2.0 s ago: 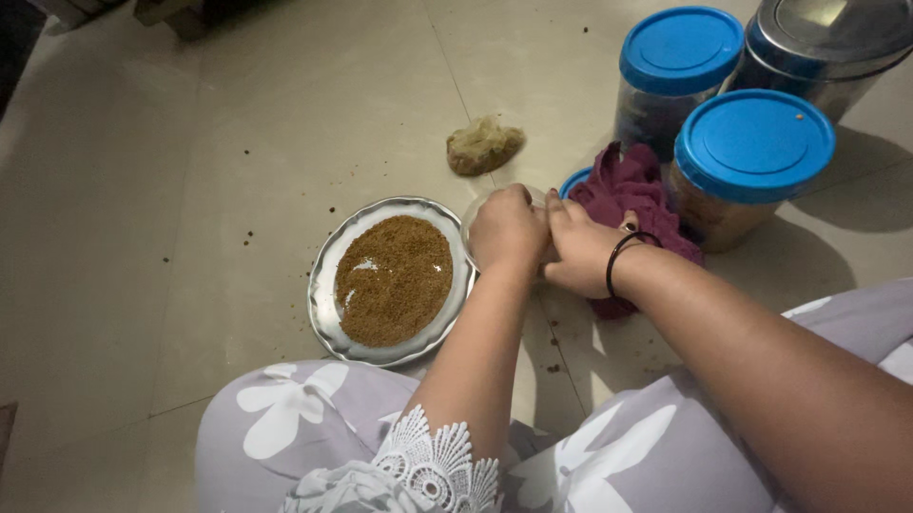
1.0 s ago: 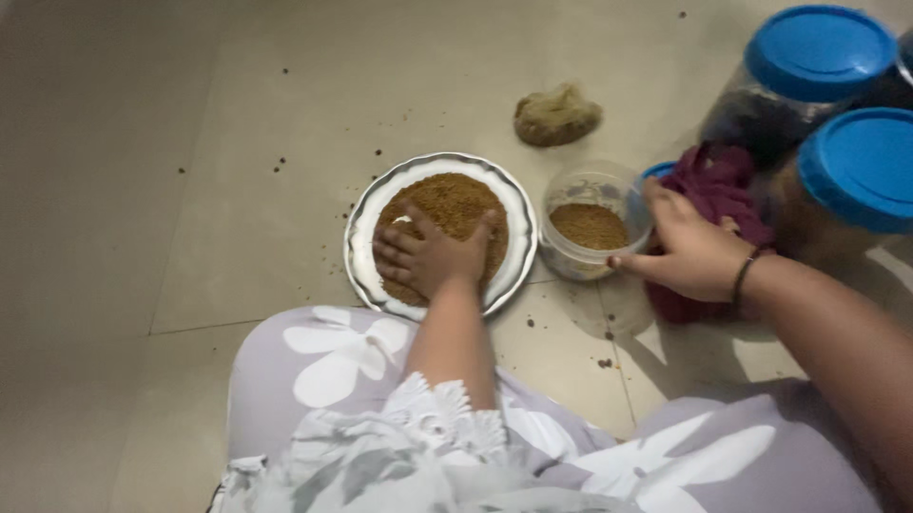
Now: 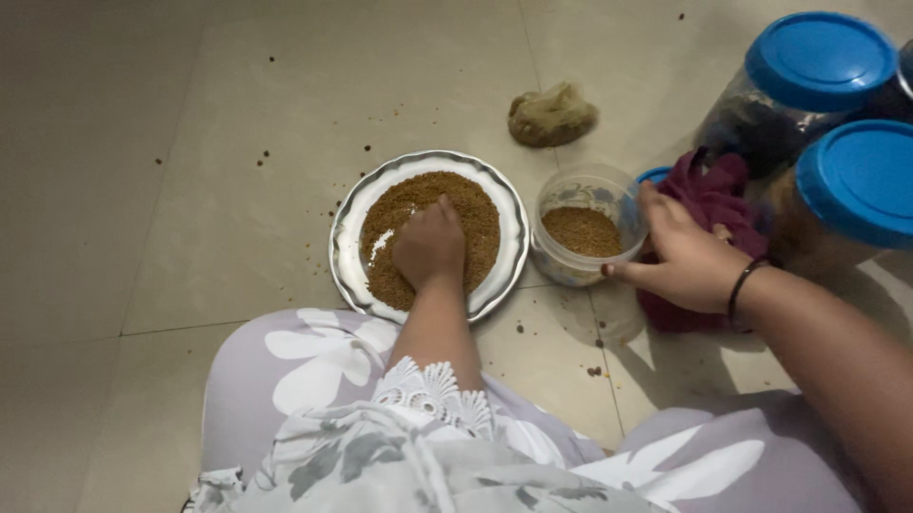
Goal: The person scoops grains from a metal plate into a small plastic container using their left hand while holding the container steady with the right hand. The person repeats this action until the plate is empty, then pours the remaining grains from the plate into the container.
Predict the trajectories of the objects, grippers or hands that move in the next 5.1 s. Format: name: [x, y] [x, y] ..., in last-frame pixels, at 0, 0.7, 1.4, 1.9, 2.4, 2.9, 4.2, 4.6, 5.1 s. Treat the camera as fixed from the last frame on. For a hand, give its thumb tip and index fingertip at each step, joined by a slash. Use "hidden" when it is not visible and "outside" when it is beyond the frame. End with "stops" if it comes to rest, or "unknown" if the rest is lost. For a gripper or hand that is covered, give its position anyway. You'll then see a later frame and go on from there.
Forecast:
brown grains: [431, 231] [609, 200] [599, 213] [436, 240] [439, 225] [442, 225] [590, 218] [433, 248] [433, 237]
left hand: [445, 198]/[443, 228] [641, 156]/[623, 181] [630, 201]/[620, 194] [503, 195]/[443, 167] [490, 210]/[459, 188] [465, 199]/[452, 218] [633, 210]/[619, 207] [518, 191]/[458, 170] [490, 220]/[437, 189]

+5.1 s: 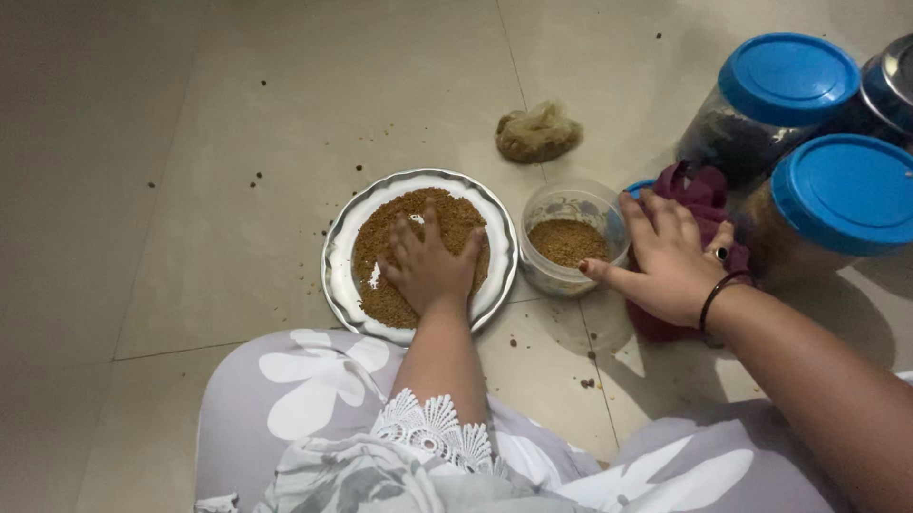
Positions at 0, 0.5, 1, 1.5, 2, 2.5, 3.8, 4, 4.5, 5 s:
brown grains: [422, 249] [428, 251] [474, 224] [571, 227] [574, 227] [424, 256] [505, 196] [574, 210] [562, 223] [574, 230]
left hand: [479, 232]/[426, 202] [459, 222]/[441, 234] [484, 176]/[493, 208] [602, 206]/[585, 210] [602, 211]/[601, 199] [485, 240]/[406, 224] [519, 147]/[532, 189] [605, 160]/[593, 192] [586, 221]/[585, 212] [622, 215]/[604, 215]

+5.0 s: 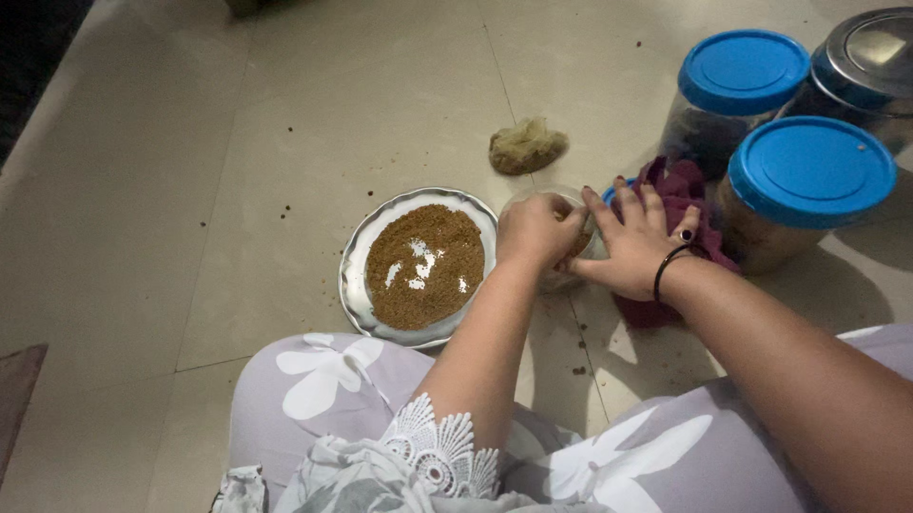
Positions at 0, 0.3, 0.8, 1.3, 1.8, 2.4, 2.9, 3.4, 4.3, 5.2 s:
brown grains: [542, 228] [415, 264] [413, 261] [416, 255] [429, 264] [559, 216] [558, 212] [533, 221] [406, 259] [411, 257]
left hand: [584, 210]/[571, 212] [536, 183]/[527, 188] [456, 233]/[381, 226] [443, 234]/[431, 232] [444, 230]/[442, 255] [585, 171]/[575, 194] [577, 193]/[569, 192] [556, 218]/[555, 209] [468, 234]/[403, 212] [434, 226]/[429, 247]

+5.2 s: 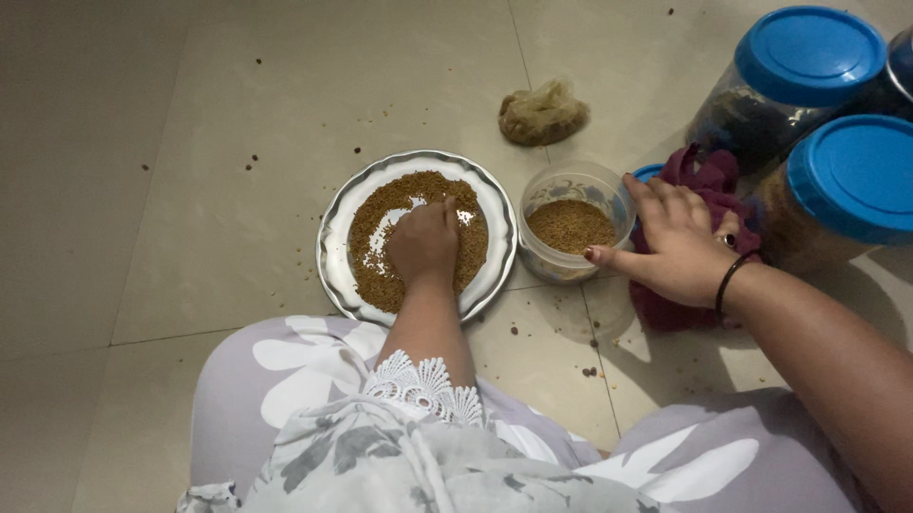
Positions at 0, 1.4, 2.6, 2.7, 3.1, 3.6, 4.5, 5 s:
brown grains: [425, 232] [584, 209] [414, 232] [414, 230] [423, 220] [425, 230] [594, 201] [585, 204]
left hand: [451, 198]/[441, 222] [620, 210]/[614, 205] [485, 214]/[417, 172] [481, 208]/[428, 167] [453, 196]/[442, 190] [457, 194]/[440, 222] [628, 155]/[614, 182] [619, 183]/[590, 175]
right hand: [594, 262]/[632, 179] [600, 266]/[640, 187] [588, 260]/[629, 193] [589, 260]/[627, 192] [590, 261]/[629, 193] [589, 263]/[633, 196] [616, 260]/[626, 190] [615, 262]/[631, 183]

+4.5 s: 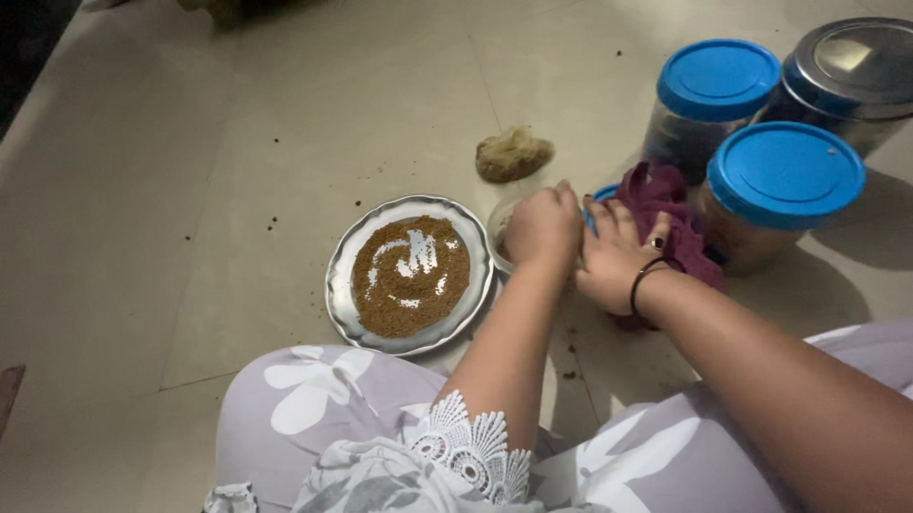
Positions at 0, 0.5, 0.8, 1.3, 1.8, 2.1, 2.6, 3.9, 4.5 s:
brown grains: [544, 224] [537, 227] [535, 227] [403, 278] [399, 276] [395, 267] [401, 259] [523, 211] [533, 223]
left hand: [566, 181]/[562, 205] [564, 205]/[539, 201] [557, 208]/[549, 210] [448, 228]/[408, 210] [450, 246]/[383, 238] [449, 235]/[384, 219] [429, 239]/[421, 234] [548, 170]/[549, 191] [548, 186]/[530, 168]
right hand: [573, 273]/[576, 211] [571, 276]/[578, 204] [574, 277]/[575, 205] [548, 273]/[574, 206] [546, 274]/[569, 205] [545, 274]/[570, 204] [545, 274]/[569, 205] [565, 275]/[577, 202] [569, 276]/[582, 205]

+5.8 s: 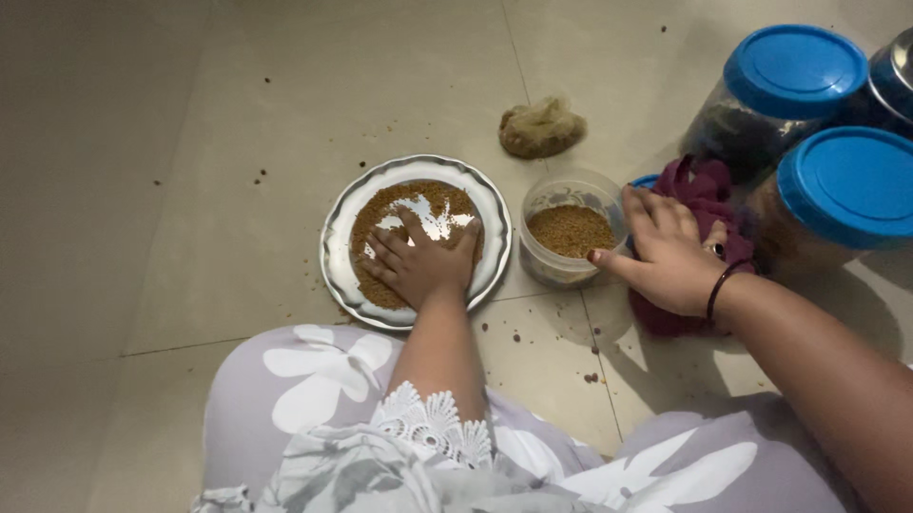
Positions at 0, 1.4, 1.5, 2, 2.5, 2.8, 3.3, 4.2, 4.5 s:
brown grains: [417, 245] [428, 239] [422, 238] [549, 194] [579, 206] [579, 211] [427, 241] [409, 232] [410, 229]
left hand: [477, 224]/[398, 209] [449, 198]/[440, 230] [440, 194]/[438, 227] [577, 147]/[573, 183] [612, 180]/[589, 190] [610, 184]/[596, 176] [482, 236]/[393, 220] [463, 196]/[379, 170] [473, 205]/[411, 167]

